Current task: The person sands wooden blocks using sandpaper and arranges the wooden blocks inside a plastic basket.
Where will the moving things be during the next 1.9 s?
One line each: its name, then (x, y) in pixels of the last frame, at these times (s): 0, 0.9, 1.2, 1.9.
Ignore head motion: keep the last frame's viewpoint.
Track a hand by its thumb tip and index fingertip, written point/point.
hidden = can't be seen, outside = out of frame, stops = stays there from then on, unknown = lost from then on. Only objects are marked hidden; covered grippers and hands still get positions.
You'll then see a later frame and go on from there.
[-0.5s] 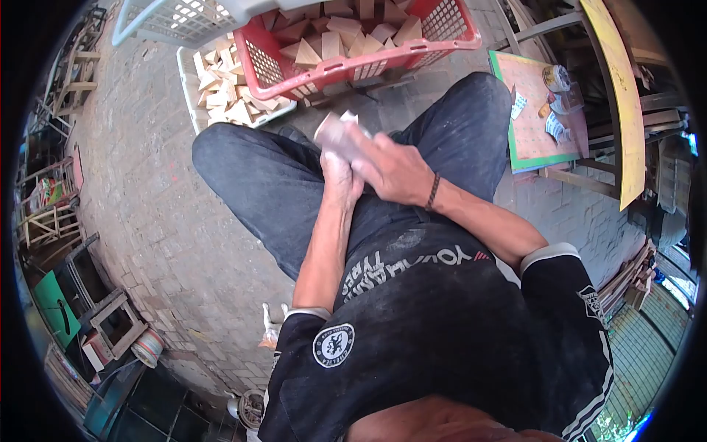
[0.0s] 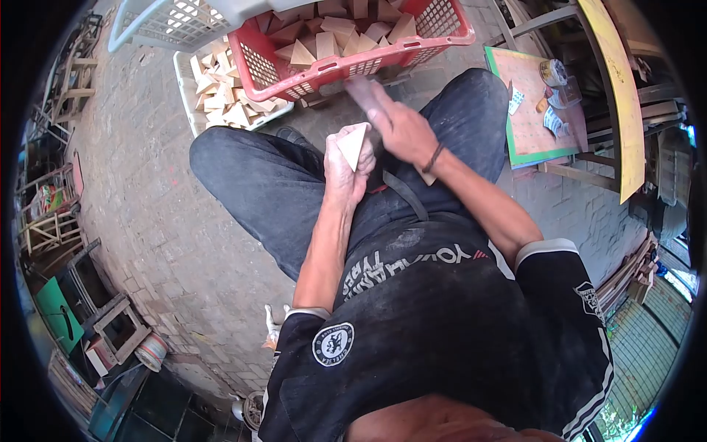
triangular wooden block: (352, 145) (361, 144) (368, 145) (351, 143)
sandpaper-covered sanding stick: (373, 106) (357, 114) (362, 113) (346, 114)
left hand: (338, 128)/(365, 126) (343, 124)/(365, 140) (354, 129)/(371, 147) (335, 129)/(354, 136)
right hand: (374, 114)/(377, 83) (357, 123)/(351, 86) (366, 119)/(361, 86) (356, 132)/(353, 92)

